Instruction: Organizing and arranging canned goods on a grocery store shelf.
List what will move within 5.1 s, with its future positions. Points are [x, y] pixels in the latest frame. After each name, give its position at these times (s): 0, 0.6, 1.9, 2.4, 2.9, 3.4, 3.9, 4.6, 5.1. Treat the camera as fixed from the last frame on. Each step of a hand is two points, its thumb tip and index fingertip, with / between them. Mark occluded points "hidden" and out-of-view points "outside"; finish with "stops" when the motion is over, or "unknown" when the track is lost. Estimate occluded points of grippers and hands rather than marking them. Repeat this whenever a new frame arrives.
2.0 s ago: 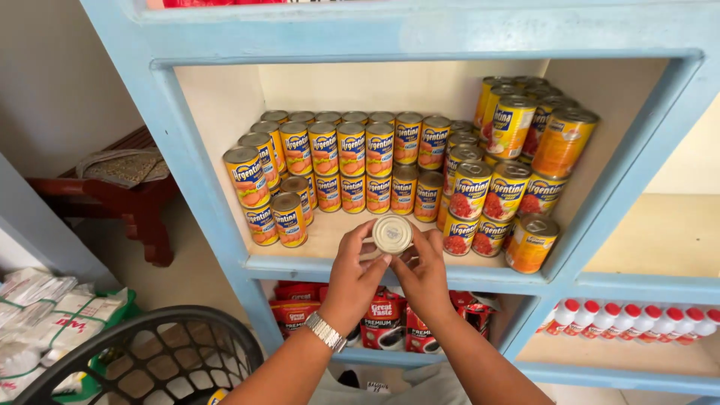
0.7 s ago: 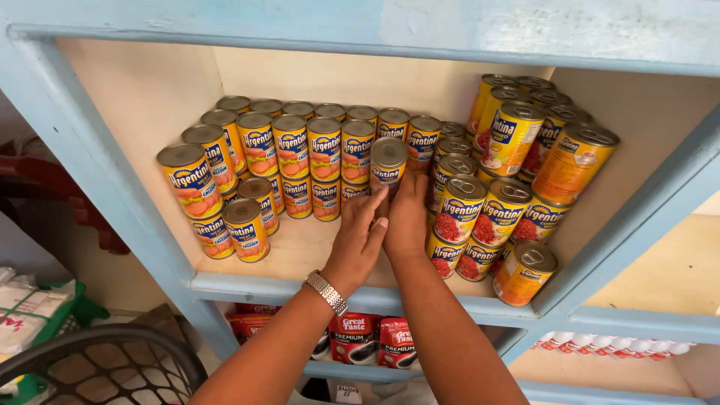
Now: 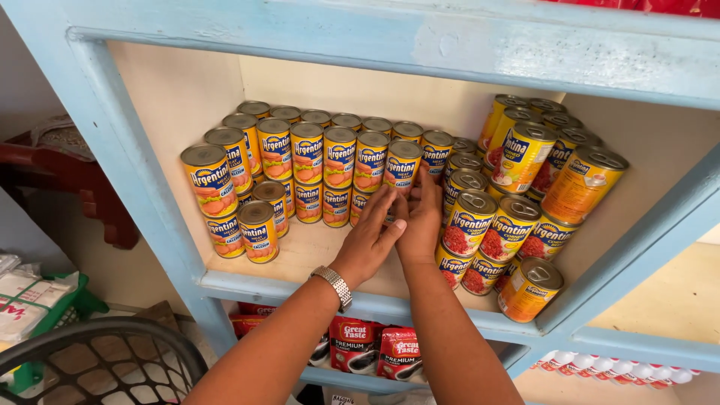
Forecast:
yellow Argentina meat loaf can: [402, 166] [405, 160] hidden [400, 182] stops
yellow Argentina meat loaf can: hidden hidden hidden hidden hidden [191, 369] [333, 272] [326, 248] [337, 235]
left hand: [401, 224]/[393, 189] [398, 227]/[390, 193] outside unknown
right hand: [396, 196]/[420, 165] [402, 201]/[412, 169] [375, 252]/[380, 248] [355, 270]/[357, 259] [344, 276]/[348, 266] [330, 291]/[320, 269] [360, 283]/[330, 260] [328, 286]/[343, 224] [336, 266]/[351, 219]

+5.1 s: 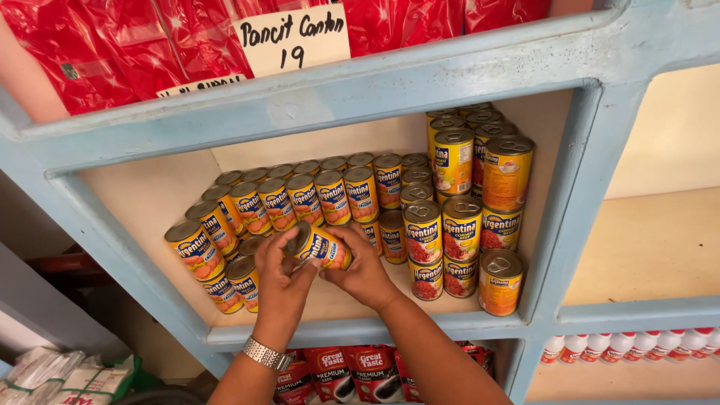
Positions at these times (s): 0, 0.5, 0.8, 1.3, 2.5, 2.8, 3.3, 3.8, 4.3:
yellow Argentina meat loaf can: [321, 247] [335, 224] [320, 224] [327, 215] [369, 186] [372, 188] [374, 184] [383, 195] [383, 195]
left hand: [318, 263]/[294, 228] [334, 243]/[320, 214] [328, 235]/[303, 208] [334, 231]/[313, 203] [363, 223]/[364, 188] [369, 229]/[370, 197] [365, 238]/[376, 211] [366, 245]/[377, 219] [337, 302]/[333, 301]
right hand: [321, 272]/[326, 230] [336, 245]/[351, 210] [331, 245]/[342, 211] [348, 238]/[319, 233] [378, 217]/[357, 210] [379, 215]/[362, 207] [379, 216]/[366, 208] [384, 217]/[364, 216] [324, 269]/[332, 270]

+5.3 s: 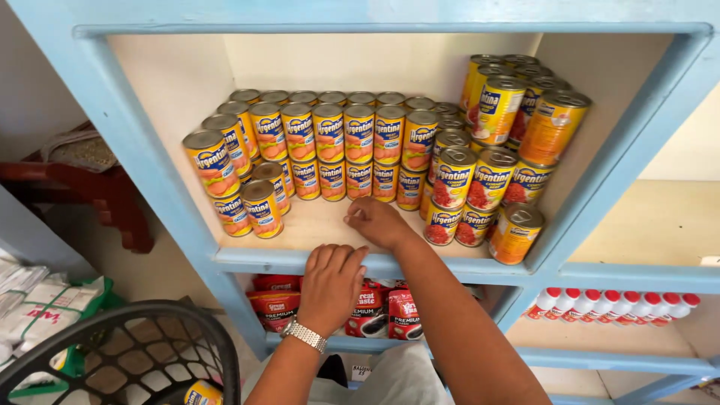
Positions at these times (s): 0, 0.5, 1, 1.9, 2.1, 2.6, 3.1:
grey-green cloth: [388, 381] [388, 381] [388, 381] [396, 397] [400, 400] [399, 399] [405, 404]
right hand: [346, 221]/[352, 217] [344, 227]/[349, 219] [344, 228]/[350, 221] [465, 346]/[471, 345] [475, 356]/[477, 364] [502, 394]/[496, 403] outside/[542, 393]

